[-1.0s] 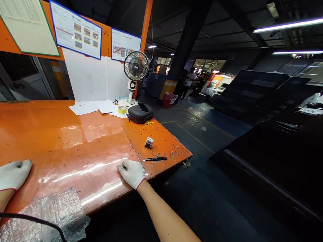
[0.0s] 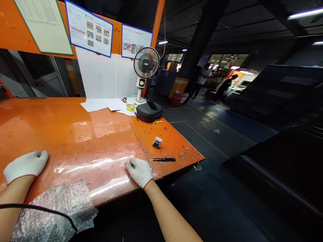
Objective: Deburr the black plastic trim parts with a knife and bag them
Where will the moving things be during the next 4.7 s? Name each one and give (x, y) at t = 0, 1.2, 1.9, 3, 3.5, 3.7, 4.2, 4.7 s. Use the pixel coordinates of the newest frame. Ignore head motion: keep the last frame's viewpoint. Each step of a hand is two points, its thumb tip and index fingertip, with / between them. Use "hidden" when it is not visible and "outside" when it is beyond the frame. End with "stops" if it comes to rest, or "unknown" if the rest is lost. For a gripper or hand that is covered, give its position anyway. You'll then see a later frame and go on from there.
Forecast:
left hand: (51, 151)/(38, 159) (46, 154)/(47, 160) (45, 154)/(47, 160) (45, 155)/(47, 160) (44, 155)/(47, 160) (45, 155)/(48, 160) (44, 154)/(45, 160) (46, 152)/(42, 159)

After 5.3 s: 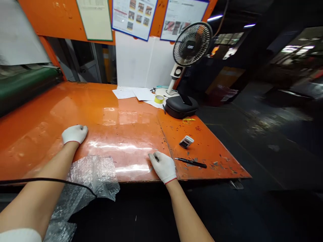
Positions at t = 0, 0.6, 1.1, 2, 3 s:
black pen-shaped deburring knife: (191, 162) (191, 162) (190, 162) (163, 153) (154, 158)
right hand: (150, 154)/(156, 163) (150, 156)/(155, 163) (192, 164)/(190, 158) (156, 151)/(159, 153) (152, 156)/(154, 156)

